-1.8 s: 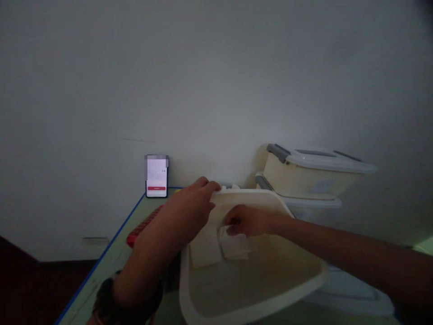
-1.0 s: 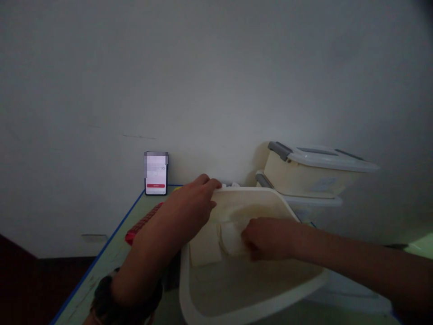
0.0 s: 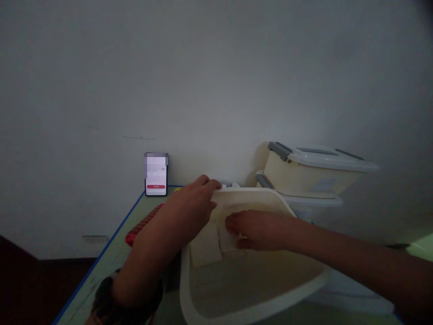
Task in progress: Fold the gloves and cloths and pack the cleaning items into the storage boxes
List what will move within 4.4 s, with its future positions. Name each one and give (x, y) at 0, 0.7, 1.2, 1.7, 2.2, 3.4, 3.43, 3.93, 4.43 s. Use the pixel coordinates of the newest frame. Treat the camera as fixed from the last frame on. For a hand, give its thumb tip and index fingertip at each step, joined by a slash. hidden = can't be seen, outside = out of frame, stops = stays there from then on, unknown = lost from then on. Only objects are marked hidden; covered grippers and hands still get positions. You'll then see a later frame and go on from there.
cream plastic storage box: (249, 260) (249, 260) (248, 263) (248, 263) (249, 260) (249, 256) (249, 254) (237, 251) (313, 263)
folded white glove: (228, 238) (229, 238) (227, 240) (226, 238) (229, 237) (329, 246) stops
left hand: (213, 201)/(220, 191) (213, 201)/(220, 190) (214, 201)/(220, 191) (214, 201)/(220, 191) (213, 201)/(220, 190) (203, 202)/(200, 208) (202, 201)/(200, 207) (209, 189)/(211, 197) (264, 204)/(253, 198)
right hand: (245, 249)/(237, 239) (244, 245)/(244, 242) (249, 250)/(238, 245) (240, 246)/(239, 247) (247, 238)/(241, 236) (262, 218)/(251, 211) (266, 216)/(255, 209) (292, 201)/(277, 194) (356, 198)/(318, 203)

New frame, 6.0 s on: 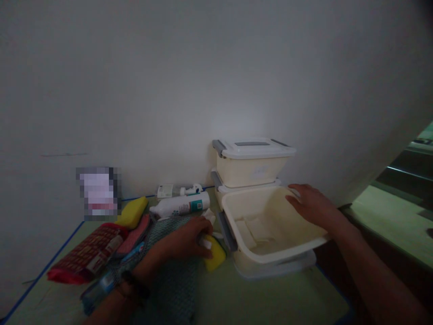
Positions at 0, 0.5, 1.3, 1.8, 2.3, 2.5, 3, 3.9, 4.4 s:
cream plastic storage box: (272, 231) (232, 227) stops
red roll of bags with gold-printed label: (87, 254) (87, 254) (87, 254) (87, 254) (87, 254) (87, 254) (87, 254) (106, 232) (75, 196)
yellow and green sponge: (214, 254) (181, 224) (185, 244) (182, 239) (189, 224) (189, 232) (161, 245) (149, 243) (138, 240)
grey-green woven cloth: (170, 284) (170, 284) (170, 284) (170, 284) (163, 271) (153, 289) (117, 285) stops
loose white glove: (210, 220) (210, 220) (210, 220) (210, 220) (171, 210) (166, 219) (126, 220) stops
left hand: (211, 255)/(211, 239) (171, 232)/(175, 213) (172, 258)/(177, 231) (177, 255)/(174, 227) (159, 224)/(155, 203) (160, 223)/(169, 211) (124, 225)/(129, 213) (133, 235)/(137, 197) (83, 208)/(73, 169)
right hand: (287, 195)/(284, 190) (222, 222)/(216, 205) (187, 254)/(183, 232) (183, 252)/(184, 228) (200, 239)/(197, 220) (191, 244)/(199, 216) (169, 297)/(161, 270) (155, 295)/(171, 227) (123, 217)/(140, 162)

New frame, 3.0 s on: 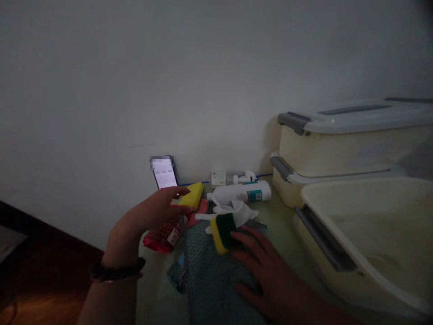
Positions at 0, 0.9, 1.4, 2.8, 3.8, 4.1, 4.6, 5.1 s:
red roll of bags with gold-printed label: (166, 234) (202, 219) (180, 181) (201, 166) (206, 167) (215, 174) (216, 170) (212, 197)
left hand: (191, 209)/(192, 197) (212, 225)/(207, 183) (169, 193)/(154, 152) (193, 190)/(168, 176) (175, 188)/(175, 175) (188, 193)/(186, 187) (196, 213)/(184, 197) (222, 238)/(203, 156)
right hand: (241, 287)/(228, 257) (230, 284)/(241, 218) (200, 204)/(213, 142) (235, 151)/(231, 153) (234, 159)/(239, 159) (237, 158)/(240, 157) (245, 149)/(238, 147) unknown

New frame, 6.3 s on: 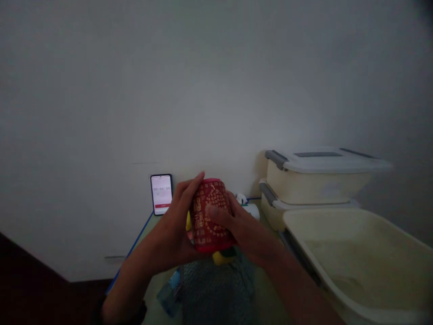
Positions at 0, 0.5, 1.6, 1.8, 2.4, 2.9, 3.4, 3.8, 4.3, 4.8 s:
cream plastic storage box: (359, 266) (359, 266) (326, 273) (263, 274) (218, 246) (221, 249) (220, 255) stops
red roll of bags with gold-printed label: (212, 216) (278, 222) (407, 216) (332, 235) (264, 225) (250, 240) (246, 250) (244, 248) stops
left hand: (217, 247)/(205, 175) (245, 257)/(227, 182) (258, 231)/(240, 197) (207, 238)/(197, 201) (185, 210)/(191, 195) (184, 207)/(191, 201) (182, 210)/(189, 211) (183, 211)/(187, 205) (184, 211)/(189, 213) (185, 211)/(187, 211)
right hand: (206, 209)/(207, 192) (267, 235)/(259, 185) (411, 223)/(372, 186) (327, 238)/(299, 204) (261, 212)/(259, 188) (239, 236)/(238, 212) (232, 243)/(233, 223) (251, 278)/(230, 225) (250, 273)/(231, 228) (247, 277)/(229, 234)

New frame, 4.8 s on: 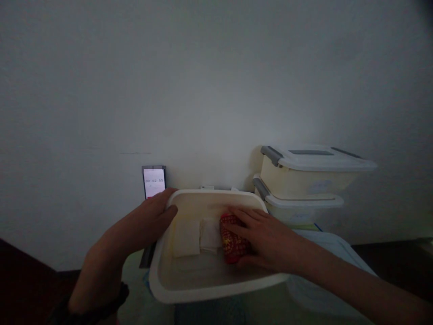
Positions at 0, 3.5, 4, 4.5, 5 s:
cream plastic storage box: (215, 247) (232, 272) (235, 272) stops
white box lid with grey handle: (328, 262) (369, 296) (359, 281) (344, 259) (345, 264)
red roll of bags with gold-printed label: (235, 237) (256, 259) stops
left hand: (180, 204)/(182, 204) (195, 226)/(194, 230) (201, 223)/(198, 230) (203, 223)/(202, 228) (204, 221)/(202, 230)
right hand: (239, 266)/(222, 226) (342, 271)/(326, 263) unknown

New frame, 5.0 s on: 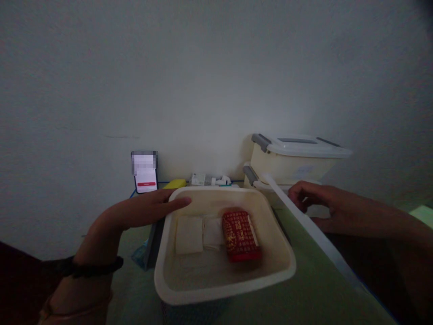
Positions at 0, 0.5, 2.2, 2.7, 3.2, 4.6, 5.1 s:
cream plastic storage box: (222, 246) (180, 239) (185, 221) (192, 217) (191, 216) (199, 232) (204, 241)
white box lid with grey handle: (315, 233) (246, 241) (185, 184) (193, 179) (191, 180) (200, 194) (207, 198)
left hand: (194, 200)/(192, 210) (188, 176)/(197, 201) (136, 169)/(145, 168) unknown
right hand: (305, 219)/(296, 211) (240, 223)/(225, 216) (228, 171)/(223, 165) (233, 172)/(228, 161) (233, 168)/(228, 159) (233, 172)/(226, 169) (238, 174)/(230, 171)

